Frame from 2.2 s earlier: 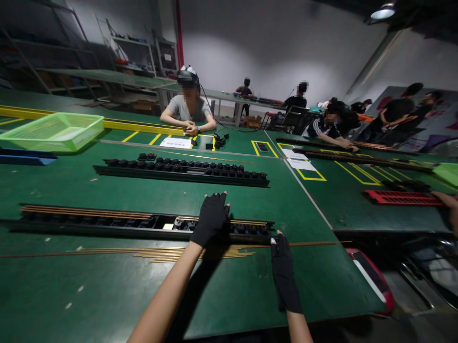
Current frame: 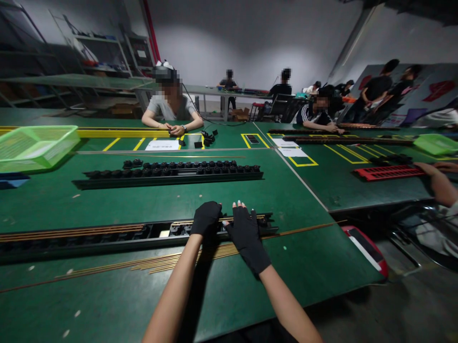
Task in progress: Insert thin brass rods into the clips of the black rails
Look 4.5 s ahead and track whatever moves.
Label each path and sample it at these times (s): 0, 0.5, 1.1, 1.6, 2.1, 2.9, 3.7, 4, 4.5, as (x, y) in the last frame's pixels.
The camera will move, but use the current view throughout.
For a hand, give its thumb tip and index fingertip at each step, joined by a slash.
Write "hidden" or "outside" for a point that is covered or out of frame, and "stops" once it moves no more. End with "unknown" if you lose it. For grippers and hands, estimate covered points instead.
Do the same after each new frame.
right hand: (227, 222)/(234, 205) (231, 218)/(236, 202) (239, 215)/(242, 206) (239, 212)/(243, 203) (231, 214)/(234, 205) (230, 206)/(233, 195) (226, 210)/(226, 215) (226, 209)/(226, 208) (225, 212)/(225, 213)

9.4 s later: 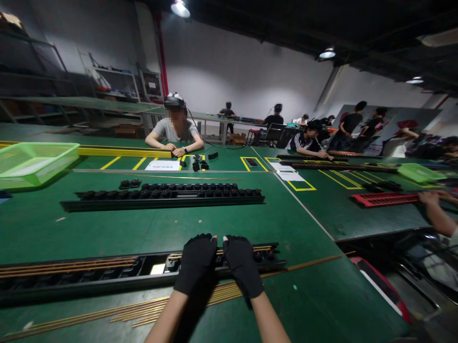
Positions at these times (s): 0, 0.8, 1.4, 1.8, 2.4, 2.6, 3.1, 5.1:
left hand: (211, 243)/(213, 242) (218, 242)/(216, 246) (224, 243)/(220, 250) (221, 243)/(220, 247) (221, 243)/(219, 246) (221, 244)/(219, 248) stops
right hand: (227, 239)/(228, 247) (226, 238)/(227, 247) (225, 237)/(225, 244) (236, 233)/(235, 233) (232, 237)/(232, 242) (248, 224)/(247, 230) (248, 232)/(248, 237) (244, 229)/(247, 233)

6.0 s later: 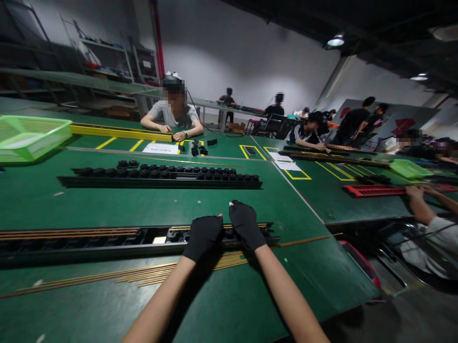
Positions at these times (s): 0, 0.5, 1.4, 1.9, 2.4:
right hand: (232, 209)/(233, 210) (229, 214)/(228, 217) (221, 215)/(221, 219) (221, 204)/(221, 198) (224, 207)/(220, 201)

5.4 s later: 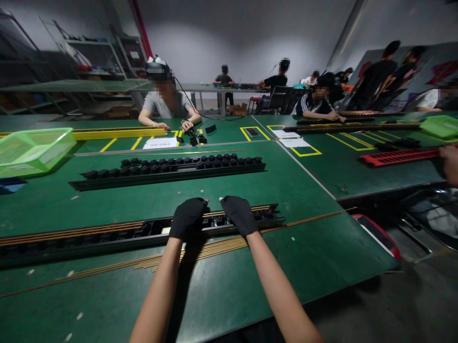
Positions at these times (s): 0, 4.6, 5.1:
bunch of short brass rods: (199, 252) (200, 256) (216, 258)
left hand: (207, 206)/(207, 206) (140, 249)/(142, 257) (159, 247)/(160, 253)
right hand: (223, 200)/(226, 206) (268, 234)/(256, 233) unknown

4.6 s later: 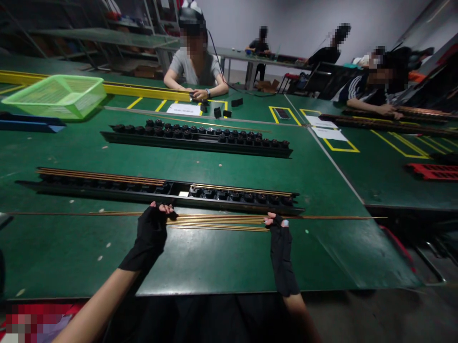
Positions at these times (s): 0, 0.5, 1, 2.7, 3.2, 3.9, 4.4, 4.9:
bunch of short brass rods: (218, 223) (230, 229) (237, 230) (237, 228) (236, 226) (233, 226) (232, 226) (235, 227)
left hand: (160, 204)/(161, 211) (177, 206)/(177, 212) (192, 211)/(187, 215) (171, 203)/(179, 208) (173, 203)/(181, 209) (173, 206)/(183, 209) (176, 206)/(187, 210) (180, 220)/(185, 213)

